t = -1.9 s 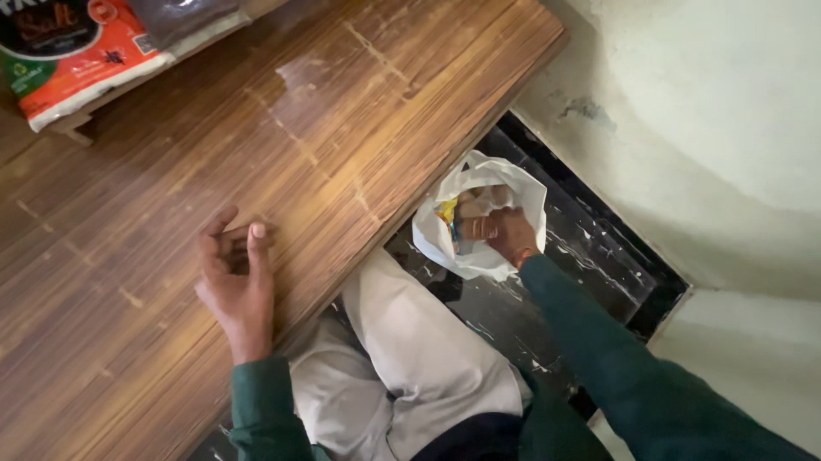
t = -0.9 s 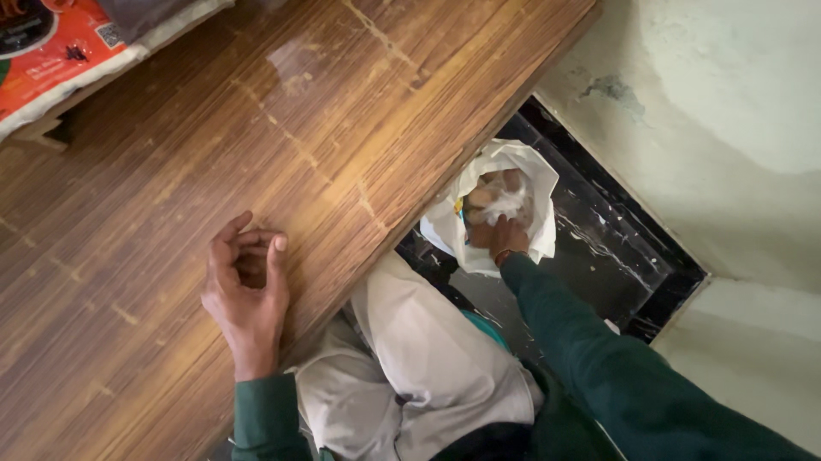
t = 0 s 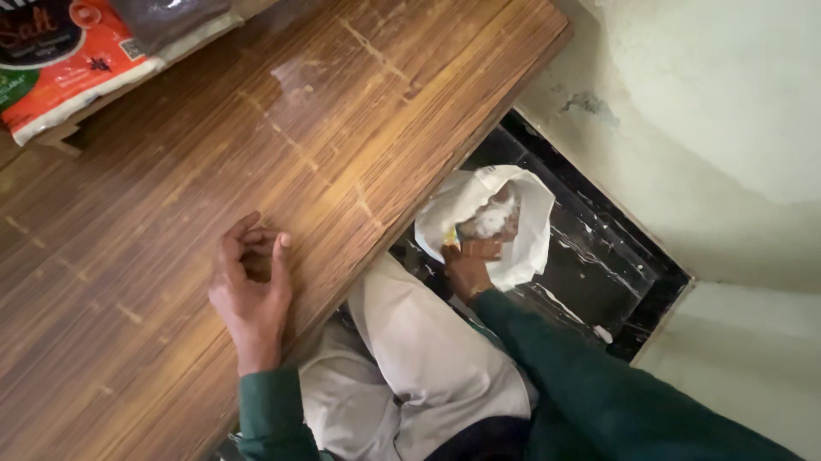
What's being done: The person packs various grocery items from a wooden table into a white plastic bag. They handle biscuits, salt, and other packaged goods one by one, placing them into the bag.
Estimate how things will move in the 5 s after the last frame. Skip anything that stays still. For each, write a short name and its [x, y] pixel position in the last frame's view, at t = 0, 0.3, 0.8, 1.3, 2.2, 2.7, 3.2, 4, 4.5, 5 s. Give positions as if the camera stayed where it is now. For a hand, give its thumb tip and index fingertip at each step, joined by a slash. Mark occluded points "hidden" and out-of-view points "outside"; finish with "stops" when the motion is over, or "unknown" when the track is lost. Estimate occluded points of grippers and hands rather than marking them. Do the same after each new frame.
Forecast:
left hand: [284, 235]/[254, 218] [283, 235]/[253, 219] [281, 237]/[252, 222] [279, 239]/[253, 226] [278, 241]/[256, 229] [281, 245]/[257, 235] [280, 246]/[257, 232] [247, 248]/[208, 234] [253, 240]/[199, 223] [251, 238]/[200, 223]
right hand: [444, 268]/[444, 256] [418, 255]/[423, 239] [497, 196]/[484, 211] [491, 170]/[475, 175] [487, 282]/[466, 270] [485, 233]/[478, 220] [384, 233]/[366, 242] [311, 191]/[289, 193] outside unknown

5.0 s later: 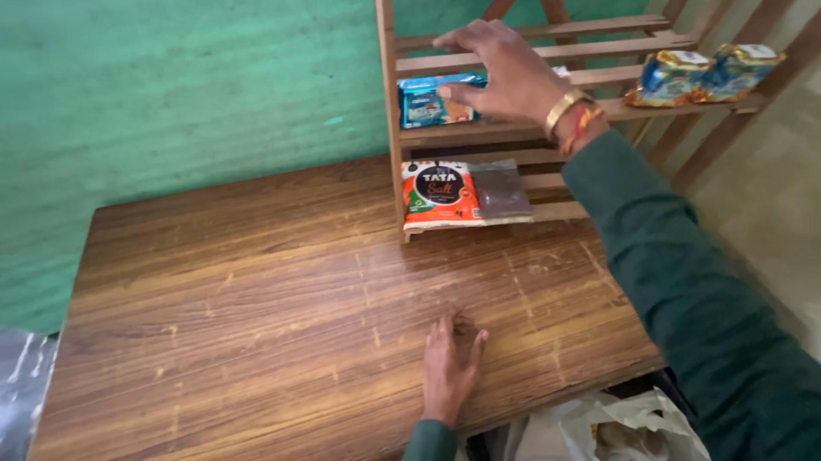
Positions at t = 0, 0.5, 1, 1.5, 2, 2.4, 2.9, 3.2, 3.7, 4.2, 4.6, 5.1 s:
blue biscuit packet: [440, 100] [435, 96] [459, 186] [490, 308] [484, 305] [497, 301] [537, 324] [693, 425] [634, 435] [607, 425] [603, 430] [606, 435]
left hand: [484, 333]/[461, 308] [484, 329]/[463, 311] [483, 331]/[457, 307] [465, 320]/[472, 315] [466, 318]/[464, 310] [477, 321]/[461, 306] [490, 320]/[485, 317] [499, 324]/[489, 319] stops
right hand: [443, 98]/[442, 45] [449, 112]/[429, 71] [474, 196]/[443, 158] [496, 304]/[484, 288] [516, 308]/[508, 295] [514, 307]/[519, 279] [558, 338]/[565, 324] [704, 433]/[718, 425] [637, 434]/[662, 443] [610, 446]/[613, 447] [598, 449]/[604, 443] [638, 442]/[635, 404]

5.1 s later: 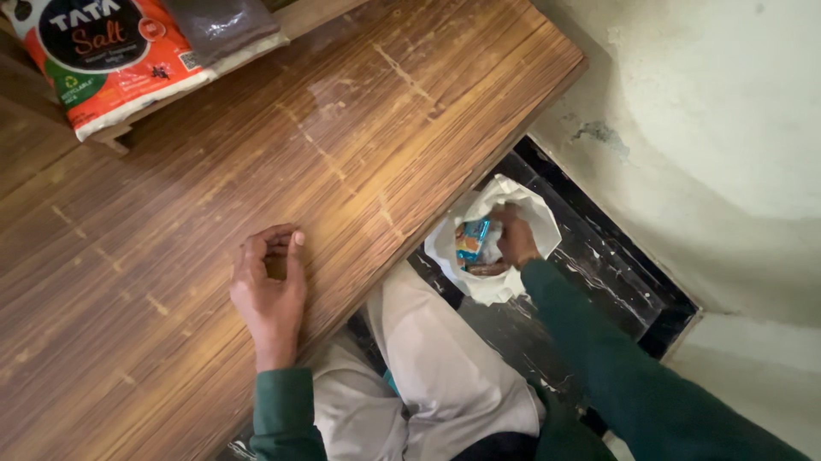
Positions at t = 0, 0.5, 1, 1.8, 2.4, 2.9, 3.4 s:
white plastic bag: [493, 239] [493, 249] [506, 273] stops
left hand: [297, 235]/[289, 232] [296, 240]/[288, 236] [298, 244]/[289, 239] [287, 256]/[282, 249] stops
right hand: [498, 246]/[489, 214] [498, 292]/[483, 282] [507, 247]/[490, 227] [349, 248]/[330, 235] [319, 263]/[302, 231] [327, 230]/[315, 207] outside

